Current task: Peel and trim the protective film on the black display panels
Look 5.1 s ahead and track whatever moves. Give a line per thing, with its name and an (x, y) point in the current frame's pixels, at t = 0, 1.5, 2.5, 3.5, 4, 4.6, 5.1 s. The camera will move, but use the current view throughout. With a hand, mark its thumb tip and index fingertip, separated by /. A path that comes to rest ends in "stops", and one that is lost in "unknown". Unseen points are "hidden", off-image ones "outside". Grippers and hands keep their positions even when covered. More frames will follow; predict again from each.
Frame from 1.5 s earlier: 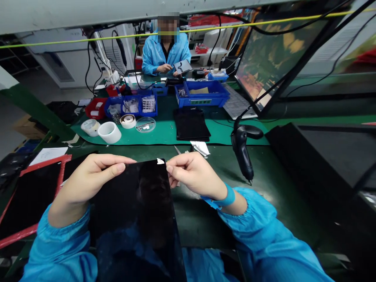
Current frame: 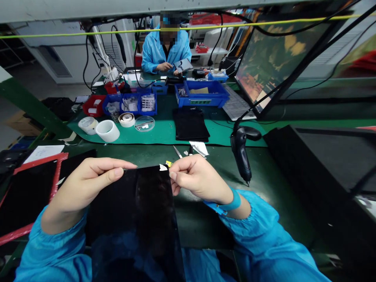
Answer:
black display panel: (135, 226) (137, 225) (132, 181) (130, 185) (136, 186) stops
clear protective film with white tab: (155, 177) (154, 176) (143, 176) (144, 174) (144, 178) stops
yellow lighter: (169, 164) (169, 164) (169, 164) (176, 152) (163, 156) stops
left hand: (130, 169)/(137, 167) (127, 169)/(133, 163) (116, 167)/(134, 167) (120, 173)/(133, 167) (117, 179)/(132, 172) stops
right hand: (168, 179)/(171, 186) (157, 181)/(167, 178) (162, 153)/(161, 147) (169, 152)/(165, 152) (151, 154)/(155, 137) (154, 155)/(158, 132) (149, 155)/(158, 131)

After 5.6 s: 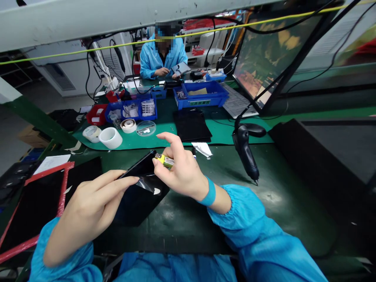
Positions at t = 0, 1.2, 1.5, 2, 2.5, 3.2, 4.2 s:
black display panel: (140, 189) (140, 188) (140, 188) (131, 205) (131, 230) (126, 233) (127, 209)
clear protective film with white tab: (148, 184) (148, 183) (149, 184) (138, 185) (127, 214) (128, 225) (137, 194)
yellow lighter: (166, 161) (168, 157) (168, 158) (172, 159) (169, 156) (160, 169) (170, 140)
left hand: (123, 186)/(136, 179) (122, 185)/(135, 178) (122, 185)/(136, 177) (111, 178)/(122, 174) (98, 188)/(105, 190) (98, 193)/(108, 200) (108, 181)/(120, 179)
right hand: (157, 160)/(157, 135) (159, 158)/(159, 133) (160, 158)/(157, 135) (159, 161)/(157, 142) (169, 160)/(170, 154) (164, 166)/(155, 162) (166, 144)/(160, 133)

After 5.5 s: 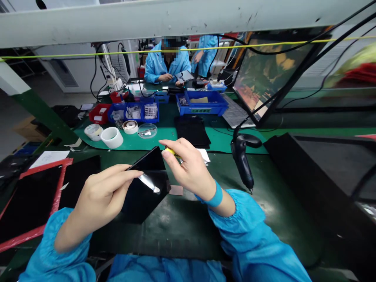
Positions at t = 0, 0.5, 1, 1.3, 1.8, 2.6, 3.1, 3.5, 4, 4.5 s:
black display panel: (145, 184) (144, 186) (145, 188) (145, 188) (145, 188) (144, 187) (126, 194) (121, 194) (121, 194) (121, 187)
clear protective film with white tab: (152, 182) (153, 183) (155, 186) (155, 185) (155, 185) (153, 184) (141, 189) (136, 186) (135, 188) (134, 182)
yellow lighter: (172, 152) (171, 156) (173, 160) (173, 160) (174, 158) (172, 154) (165, 169) stops
yellow and brown sandpaper piece: (176, 190) (176, 190) (176, 190) (176, 190) (176, 190) (176, 190) (176, 190) (176, 190) (171, 188) (167, 147)
left hand: (128, 178)/(141, 174) (127, 181)/(141, 176) (128, 183)/(143, 178) (128, 183)/(143, 179) (128, 184)/(143, 179) (128, 181)/(143, 178) (121, 179)/(137, 179) (117, 179)/(129, 177) (115, 179)/(127, 178) (115, 172)/(126, 173)
right hand: (165, 151)/(159, 143) (162, 155)/(166, 142) (163, 159)/(167, 145) (164, 158)/(168, 144) (160, 157)/(170, 140) (166, 152)/(172, 139) (170, 166)/(165, 163) unknown

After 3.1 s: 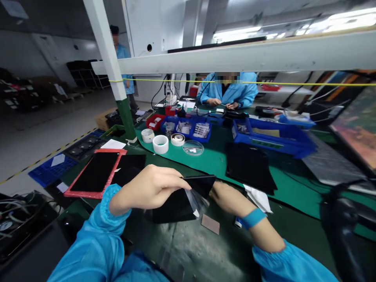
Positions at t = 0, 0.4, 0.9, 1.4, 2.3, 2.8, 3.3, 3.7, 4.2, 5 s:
black display panel: (181, 200) (174, 197) (173, 197) (173, 191) stops
clear protective film with white tab: (197, 203) (189, 197) (188, 198) (186, 192) (184, 191) stops
yellow and brown sandpaper piece: (210, 224) (210, 224) (208, 217) (228, 173) (198, 172) (221, 180) (206, 172) (218, 175) (220, 173) (219, 179)
left hand: (180, 184)/(192, 191) (173, 182)/(184, 186) (171, 182)/(181, 185) (171, 175)/(180, 180) stops

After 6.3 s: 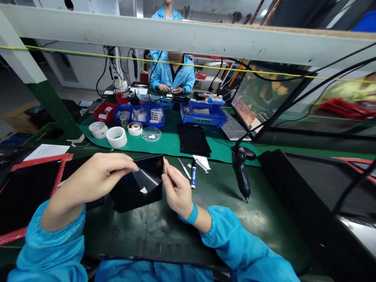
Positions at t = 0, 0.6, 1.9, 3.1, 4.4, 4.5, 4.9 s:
black display panel: (139, 185) (136, 187) (134, 190) (139, 216) (136, 226) stops
clear protective film with white tab: (146, 181) (146, 182) (145, 184) (150, 202) (149, 213) stops
yellow and brown sandpaper piece: (166, 165) (164, 155) (174, 174) hidden hidden hidden (184, 188)
left hand: (129, 167)/(138, 171) (129, 169)/(140, 176) (127, 169)/(138, 175) (128, 179)/(138, 184) (130, 187)/(139, 193) (129, 187)/(139, 194) (132, 189)/(142, 195)
right hand: (164, 175)/(161, 160) (165, 167)/(162, 152) (173, 169)/(169, 167) (172, 177)/(164, 163) (177, 184)/(165, 179) (176, 184)/(164, 179) (171, 191)/(156, 182)

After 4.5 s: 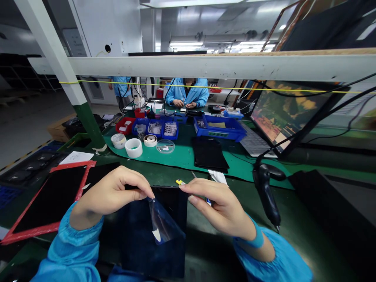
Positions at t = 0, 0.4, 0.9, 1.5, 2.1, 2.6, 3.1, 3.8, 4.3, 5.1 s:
black display panel: (152, 233) (153, 233) (154, 232) (152, 228) (152, 228) (157, 201) (156, 200) (156, 201) stops
clear protective film with white tab: (164, 222) (166, 224) (166, 225) (164, 219) (166, 222) (166, 199) (166, 190) (165, 190) (167, 193) (168, 196)
yellow and brown sandpaper piece: hidden (198, 203) (198, 203) (198, 203) (198, 203) (198, 203) (197, 203) (191, 187) (204, 166) (197, 170)
left hand: (146, 195)/(155, 201) (148, 196)/(158, 204) (151, 198)/(160, 204) (149, 195)/(158, 201) (150, 197)/(162, 204) (150, 182)/(158, 187) (152, 179)/(157, 180) (150, 180)/(157, 181) (152, 181)/(158, 184) (152, 182)/(159, 185)
right hand: (190, 197)/(179, 189) (185, 203)/(171, 192) (183, 204)/(168, 192) (192, 196)/(178, 189) (184, 202)/(170, 192) (196, 172)/(193, 174) (192, 196)/(192, 188) (190, 183)/(188, 180) (203, 166)/(202, 160) (193, 175)/(188, 170)

